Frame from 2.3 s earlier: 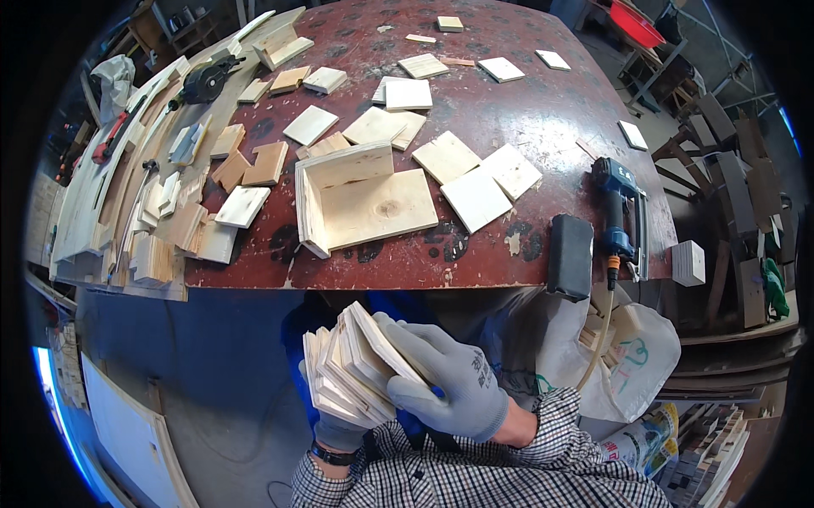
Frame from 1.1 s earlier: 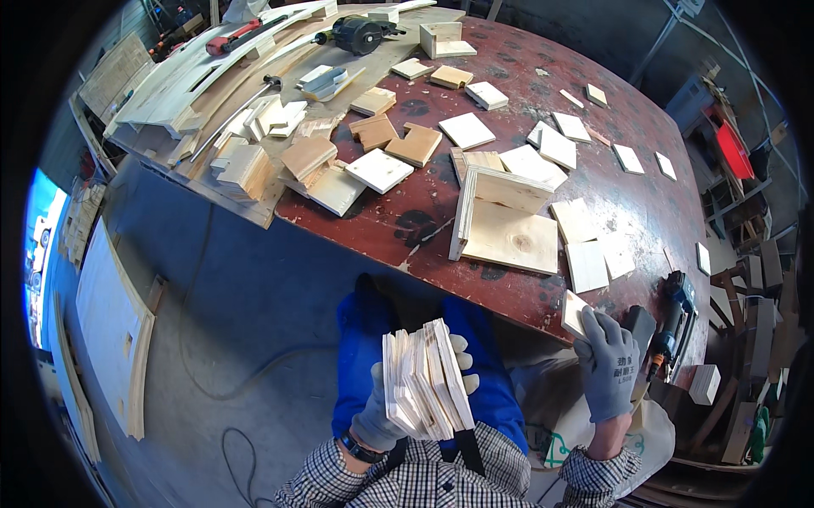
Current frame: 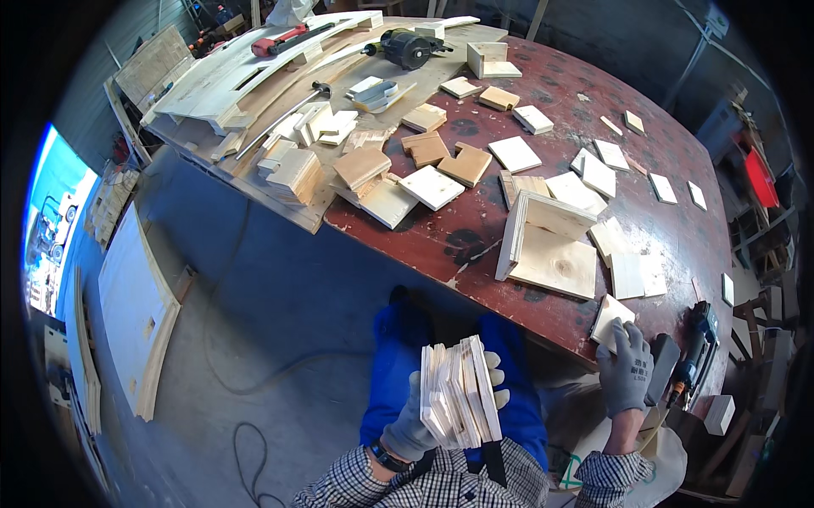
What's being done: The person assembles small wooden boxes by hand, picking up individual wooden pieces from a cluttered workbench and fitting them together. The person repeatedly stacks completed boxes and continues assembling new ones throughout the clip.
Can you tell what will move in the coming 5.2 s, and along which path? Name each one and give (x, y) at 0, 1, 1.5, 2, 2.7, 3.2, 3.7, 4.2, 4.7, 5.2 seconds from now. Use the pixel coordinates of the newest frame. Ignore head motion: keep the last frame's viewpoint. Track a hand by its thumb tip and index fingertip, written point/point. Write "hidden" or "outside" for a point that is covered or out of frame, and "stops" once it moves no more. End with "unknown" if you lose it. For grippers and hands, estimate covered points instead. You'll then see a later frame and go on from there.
stack of plywood squares: (458, 394) (440, 397) (393, 401) (388, 397) (430, 402) (417, 391) (417, 402) (431, 389) (431, 392) (421, 401)
plywood square with small knots: (431, 187) (431, 187) (424, 184) (431, 255) (473, 392) (466, 300) (447, 225) stops
left hand: (411, 355)/(481, 347) (390, 364)/(464, 348) (343, 377)/(422, 361) (333, 372)/(408, 348) (364, 397)/(433, 359) (370, 357)/(435, 344) (355, 384)/(422, 349) (379, 369)/(432, 350) (378, 368)/(428, 352) (387, 367)/(449, 357)
right hand: (605, 350)/(618, 321) (518, 339)/(519, 293) (422, 220)/(443, 182) (477, 292)/(468, 260) (487, 432)/(497, 396) (494, 340)/(496, 304) (446, 297)/(451, 261) (467, 415)/(467, 358) (478, 412)/(476, 360) (529, 376)/(541, 333)

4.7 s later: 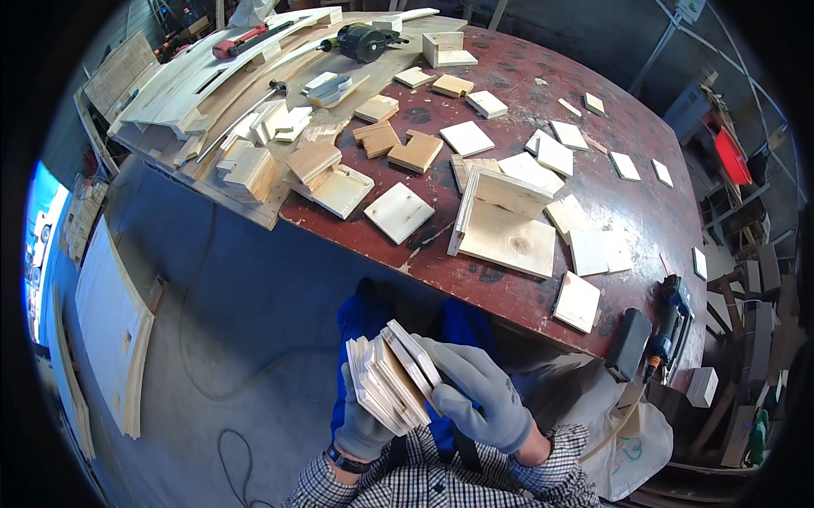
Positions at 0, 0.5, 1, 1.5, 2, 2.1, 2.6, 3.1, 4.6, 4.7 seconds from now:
stack of plywood squares: (390, 378) (382, 388) (381, 386) (373, 387) (379, 385) (373, 386) (378, 387) (372, 390) (370, 397) (371, 397)
pale plywood square: (617, 250) (617, 250) (609, 246) (608, 248) (612, 247) (609, 243) (608, 237) (602, 225) (570, 197) (578, 192)
left hand: (341, 359)/(387, 339) (346, 355)/(406, 342) (349, 359)/(409, 346) (341, 360)/(398, 343) (344, 356)/(407, 351) (339, 356)/(403, 351) (341, 353)/(407, 351) (338, 357)/(399, 353) stops
right hand: (434, 395)/(428, 342) (486, 357)/(496, 312) (615, 254)/(625, 238) (601, 270)/(617, 243) (596, 273)/(624, 246) (597, 272)/(622, 243) (599, 254)/(619, 237) (592, 231)/(615, 229) (562, 219)/(593, 193) (564, 214)/(597, 191)

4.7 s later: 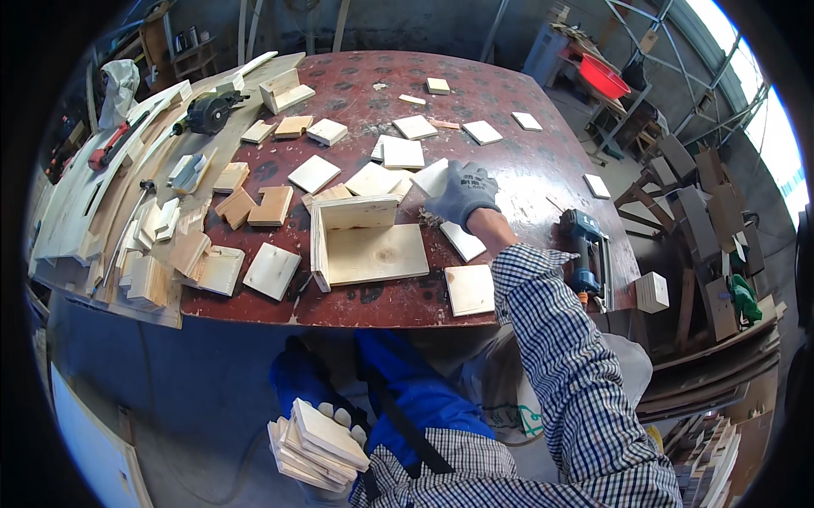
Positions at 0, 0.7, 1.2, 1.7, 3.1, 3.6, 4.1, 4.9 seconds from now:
stack of plywood squares: (317, 446) (327, 430) (323, 435) (336, 444) (363, 400) (363, 409) (365, 424) (386, 368)
pale plywood square: (432, 178) (395, 376) (367, 419) hidden hidden hidden hidden hidden
pale plywood square: (426, 189) (382, 386) (354, 427) hidden hidden hidden hidden hidden
plywood square with brown patch: hidden hidden hidden hidden (359, 412) (352, 441) (353, 461) (381, 383)
left hand: (276, 435)/(322, 403) (268, 423)/(312, 384) (268, 445)/(302, 404) (283, 457)/(314, 416) (321, 406)/(328, 377) (329, 429)/(332, 401) (308, 441)/(324, 385) (330, 393)/(327, 344)
right hand: (425, 205)/(452, 168) (431, 440)/(380, 343) (401, 466)/(345, 390) (392, 471)/(348, 398) (375, 449)/(389, 352) (380, 449)/(397, 361) (382, 467)/(393, 377) (395, 398)/(413, 321)

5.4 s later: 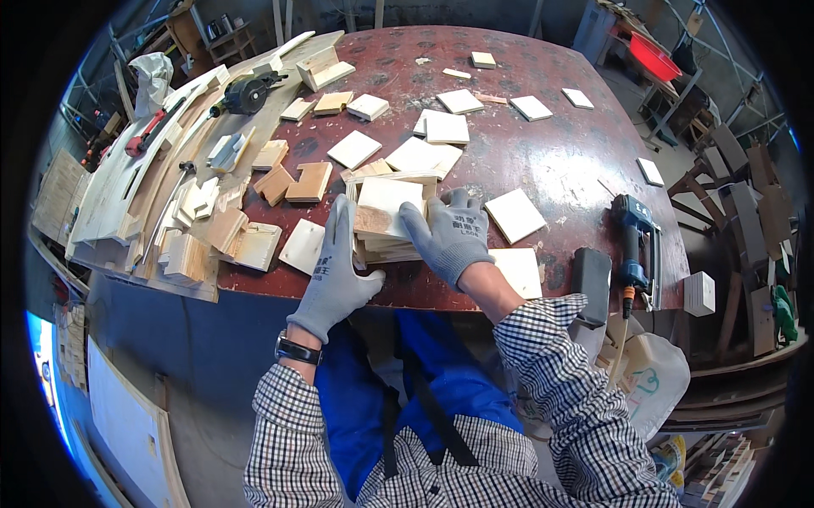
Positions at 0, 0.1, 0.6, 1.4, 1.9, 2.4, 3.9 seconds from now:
plywood square with brown patch: (388, 207) (391, 210) (390, 214) (391, 201) (390, 204) (390, 196) (400, 183)
left hand: (374, 272)/(347, 201) (386, 274)/(350, 203) (387, 261)/(347, 203) (379, 255)/(351, 205) (375, 247)/(348, 205) (374, 253)/(348, 205) (399, 245)/(353, 208)
right hand: (406, 217)/(440, 206) (408, 215)/(436, 216) (395, 268)/(427, 218) (392, 243)/(416, 213) (411, 250)/(420, 218) (416, 242)/(423, 215) (420, 205)/(426, 165)

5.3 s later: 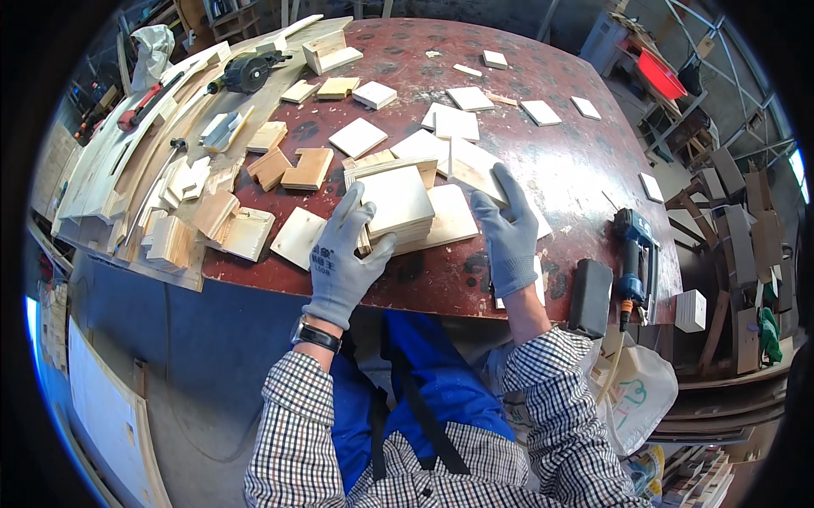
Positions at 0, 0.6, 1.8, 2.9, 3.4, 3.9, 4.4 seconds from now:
plywood square with brown patch: (478, 170) (413, 181) (521, 197) stops
left hand: (392, 238)/(371, 210) (387, 231)/(374, 196) (385, 237)/(372, 202) (395, 227)/(370, 199) (381, 235)/(388, 161) (408, 235)/(408, 181) (399, 246)/(404, 186)
right hand: (466, 195)/(484, 169) (441, 202)/(436, 177) (438, 235)/(448, 195) (417, 237)/(421, 194) (407, 239)/(416, 198) (423, 238)/(429, 198) (420, 239)/(424, 200)

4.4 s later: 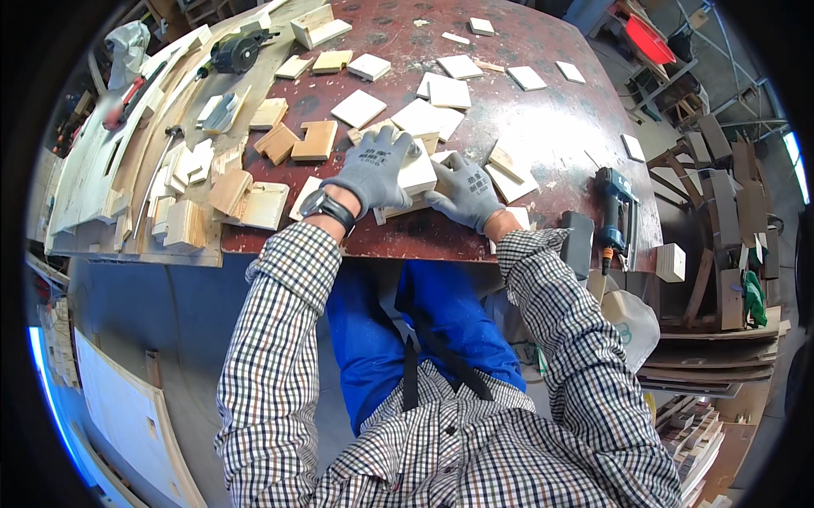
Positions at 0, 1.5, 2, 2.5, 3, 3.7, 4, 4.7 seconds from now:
left hand: (404, 203)/(406, 150) (385, 214)/(381, 166) (387, 218)/(393, 169) (398, 215)/(399, 165) (396, 207)/(395, 158) (394, 194)/(403, 161) (396, 203)/(403, 159) (397, 206)/(401, 160)
right hand: (423, 196)/(424, 161) (396, 218)/(409, 180) (402, 223)/(409, 164) (407, 223)/(416, 164) (408, 220)/(416, 163) (399, 213)/(421, 152) stops

